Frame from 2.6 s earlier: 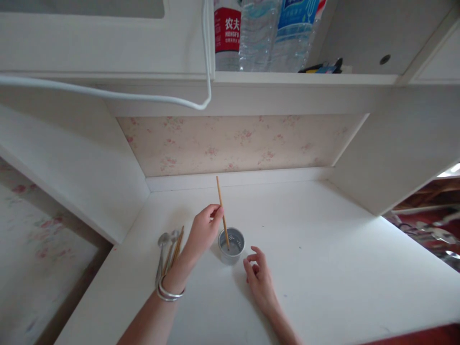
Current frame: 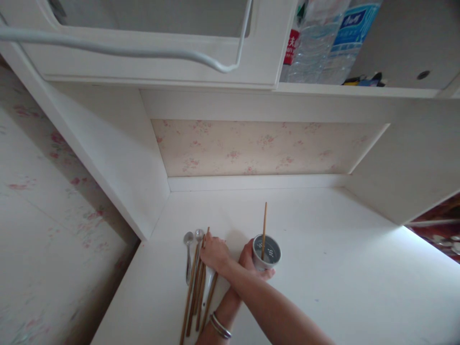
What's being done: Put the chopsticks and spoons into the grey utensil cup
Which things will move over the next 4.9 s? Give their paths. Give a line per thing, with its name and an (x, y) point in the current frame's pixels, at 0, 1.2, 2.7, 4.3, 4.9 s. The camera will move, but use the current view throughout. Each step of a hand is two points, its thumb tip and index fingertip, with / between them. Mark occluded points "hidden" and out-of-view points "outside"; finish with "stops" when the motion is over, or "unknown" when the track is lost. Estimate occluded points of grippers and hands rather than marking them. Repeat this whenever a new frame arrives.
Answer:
wooden chopstick: (202, 272) (227, 231) (271, 233) hidden hidden
wooden chopstick: hidden hidden hidden (199, 291) (253, 204)
left hand: (274, 273)/(256, 240) (272, 265)/(266, 250) (280, 275)/(267, 242) (202, 257)/(200, 264) (256, 210)/(254, 211)
right hand: (207, 245)/(207, 240) (238, 213)/(248, 211) (275, 226)/(270, 220) unknown

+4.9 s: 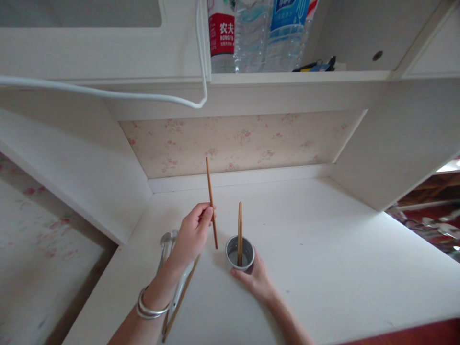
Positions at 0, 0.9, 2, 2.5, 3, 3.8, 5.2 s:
wooden chopstick: (211, 203) (238, 232) hidden hidden hidden hidden hidden
wooden chopstick: (181, 297) (181, 297) (179, 290) (189, 288) (204, 215) (238, 236) hidden
left hand: (212, 209)/(215, 210) (236, 236)/(240, 233) unknown
right hand: (234, 270)/(239, 243) (234, 269)/(239, 241) (190, 259)/(191, 266) (194, 248)/(194, 248) (207, 194)/(207, 192) (239, 218)/(233, 216) (232, 276)/(239, 246)

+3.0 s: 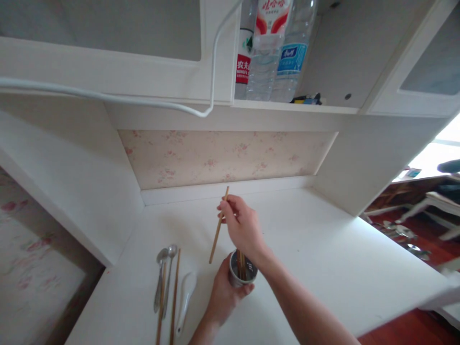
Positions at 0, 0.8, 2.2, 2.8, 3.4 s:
wooden chopstick: (218, 225) (246, 246) hidden hidden hidden
wooden chopstick: (161, 302) (161, 302) (164, 321) (216, 239) (244, 243)
left hand: (255, 285)/(245, 256) (255, 287)/(243, 253) (162, 320)/(161, 335) (216, 249)/(216, 248) (240, 249)/(244, 253)
right hand: (223, 204)/(220, 202) (247, 227)/(240, 226) (241, 288)/(244, 256) stops

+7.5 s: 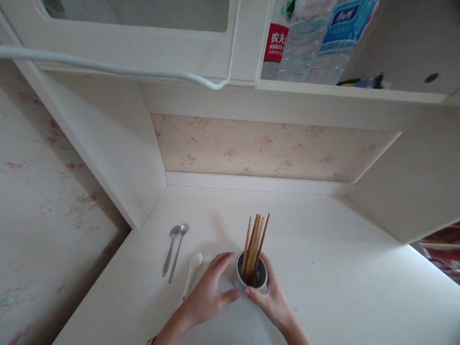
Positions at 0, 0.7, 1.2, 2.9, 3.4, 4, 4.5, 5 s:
grey utensil cup: (251, 272) (251, 266) (251, 268) hidden hidden (246, 264) (246, 265) (252, 268)
small round metal spoon: (178, 249) (189, 239) (225, 220) (241, 243) stops
large oval metal spoon: (171, 248) (171, 248) (171, 248) (166, 247) (166, 252) (253, 253) (259, 253) (261, 254)
left hand: (237, 289)/(235, 255) (183, 241)/(184, 246) (229, 221)/(227, 220) unknown
right hand: (247, 287)/(255, 251) (248, 281)/(256, 250) (247, 280)/(257, 249) (161, 248)/(173, 248) (166, 251)/(171, 251) (253, 251)/(246, 256) (254, 253)/(257, 261) (249, 282)/(261, 248)

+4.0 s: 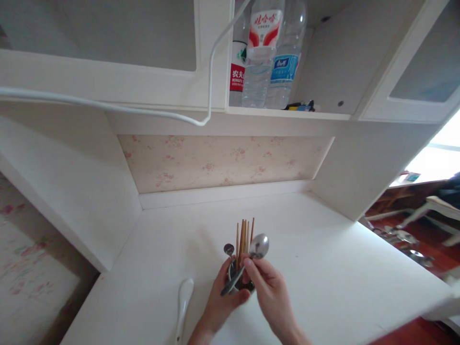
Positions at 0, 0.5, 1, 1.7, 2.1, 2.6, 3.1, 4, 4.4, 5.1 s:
grey utensil cup: (240, 277) (240, 278) (245, 279) (243, 280) (242, 281) (246, 282) (249, 272) (281, 224) stops
large oval metal spoon: (246, 264) (249, 262) (291, 212) stops
white ceramic spoon: (183, 303) (183, 303) (183, 303) (187, 288) (200, 264) (237, 265) (281, 215) stops
left hand: (246, 290)/(238, 256) (247, 292)/(236, 257) (246, 293)/(236, 256) (189, 291)/(189, 282) (203, 258)/(203, 260) (245, 256)/(242, 254) (227, 265)/(222, 266) (221, 249)/(212, 261) (221, 257)/(211, 269) (221, 257)/(210, 269)
right hand: (246, 261)/(239, 268) (246, 263)/(250, 271) (246, 294)/(251, 256) (243, 299)/(248, 263) (244, 302)/(249, 264) (245, 302)/(249, 264) (251, 285)/(254, 255) (277, 224)/(287, 215) (277, 225)/(285, 216) (271, 258)/(276, 251)

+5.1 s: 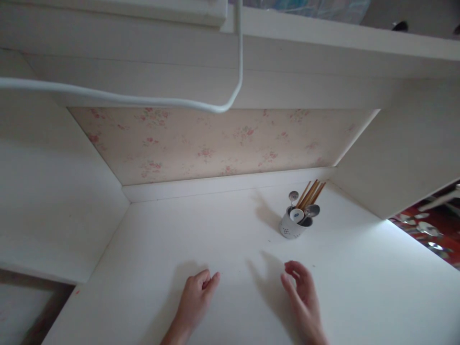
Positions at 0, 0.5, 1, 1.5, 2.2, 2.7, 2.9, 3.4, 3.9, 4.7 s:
left hand: (219, 273)/(204, 289) (216, 272)/(205, 291) (215, 275)/(206, 296) (220, 284)/(219, 306) (218, 280)/(219, 299) (219, 276)/(225, 285) (221, 278)/(225, 284) (221, 280)/(227, 288) (221, 281)/(211, 298) (222, 282)/(211, 297)
right hand: (285, 277)/(290, 265) (207, 292)/(208, 267) (216, 280)/(205, 278) (214, 280)/(202, 283) (215, 283)/(197, 286) (217, 280)/(197, 286) (215, 277)/(200, 282) (211, 285)/(195, 292) (268, 241)/(271, 244) (282, 225)/(309, 220)

